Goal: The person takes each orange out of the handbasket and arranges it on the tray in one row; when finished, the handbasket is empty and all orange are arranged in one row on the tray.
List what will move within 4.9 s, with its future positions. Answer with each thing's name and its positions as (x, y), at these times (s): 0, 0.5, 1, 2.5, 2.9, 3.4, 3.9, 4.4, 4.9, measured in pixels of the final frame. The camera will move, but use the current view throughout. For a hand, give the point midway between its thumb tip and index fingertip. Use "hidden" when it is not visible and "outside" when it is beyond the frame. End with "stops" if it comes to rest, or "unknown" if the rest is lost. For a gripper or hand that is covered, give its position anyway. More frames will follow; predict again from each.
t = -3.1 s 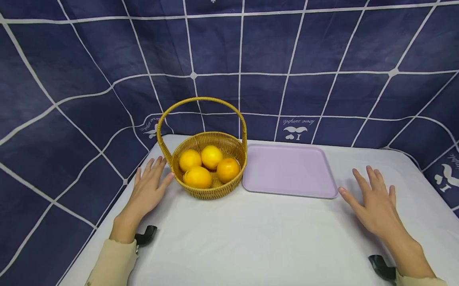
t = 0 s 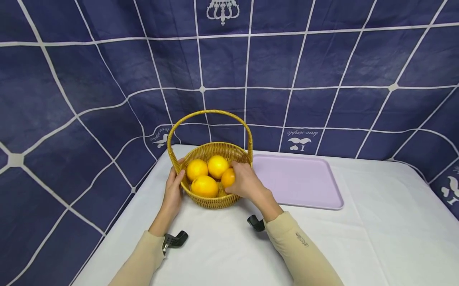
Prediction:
orange: (229, 178) (234, 172) (260, 165) (259, 162) (260, 162) (262, 161) (259, 164) stops
right hand: (225, 180) (230, 172) (257, 164) (260, 160) (261, 159) (261, 152) (252, 151) (237, 158) (213, 174)

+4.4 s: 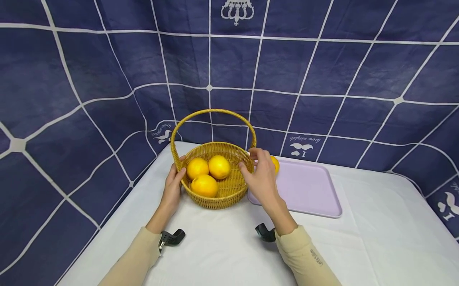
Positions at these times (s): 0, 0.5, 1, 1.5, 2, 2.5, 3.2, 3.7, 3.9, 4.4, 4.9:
orange: (204, 187) (204, 187) (204, 186) (204, 185) (213, 180) (237, 171) (273, 153) (289, 159) (290, 163) (286, 170) (280, 165)
right hand: (241, 159) (216, 174) (200, 186) (200, 185) (208, 179) (233, 169) (275, 149) (291, 156) (293, 160) (289, 167) (286, 165)

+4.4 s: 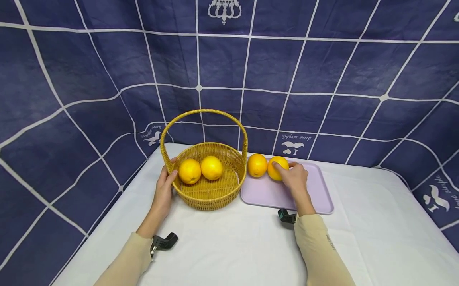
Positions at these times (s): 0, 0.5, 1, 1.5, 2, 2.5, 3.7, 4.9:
orange: (212, 168) (212, 168) (212, 168) (212, 168) (212, 168) (212, 168) (211, 167) (244, 166)
right hand: (281, 165) (278, 164) (278, 159) (269, 152) (249, 159) (230, 164) (205, 164) (237, 163)

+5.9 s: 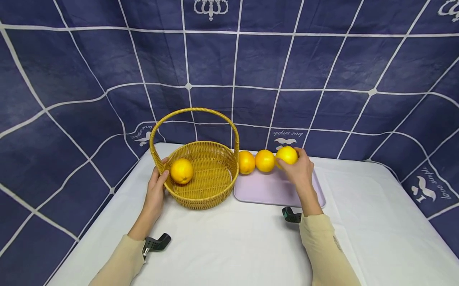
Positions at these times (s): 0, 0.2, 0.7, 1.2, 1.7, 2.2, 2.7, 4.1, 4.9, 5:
right hand: (286, 154) (287, 160) (288, 159) (287, 151) (275, 144) (252, 148) (235, 157) (177, 162) (170, 174) (171, 174)

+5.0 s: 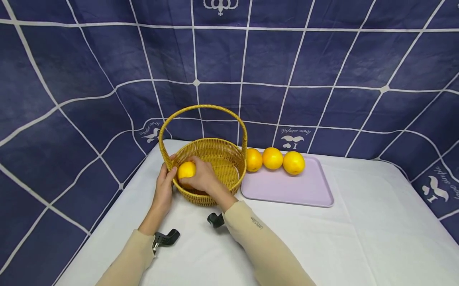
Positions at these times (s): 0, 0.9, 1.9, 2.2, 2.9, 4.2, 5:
orange: (187, 172) (209, 167) (265, 156) (284, 151) (317, 155) (318, 167) (318, 168)
right hand: (180, 171) (204, 164) (265, 152) (284, 146) (319, 150) (320, 155) (326, 165)

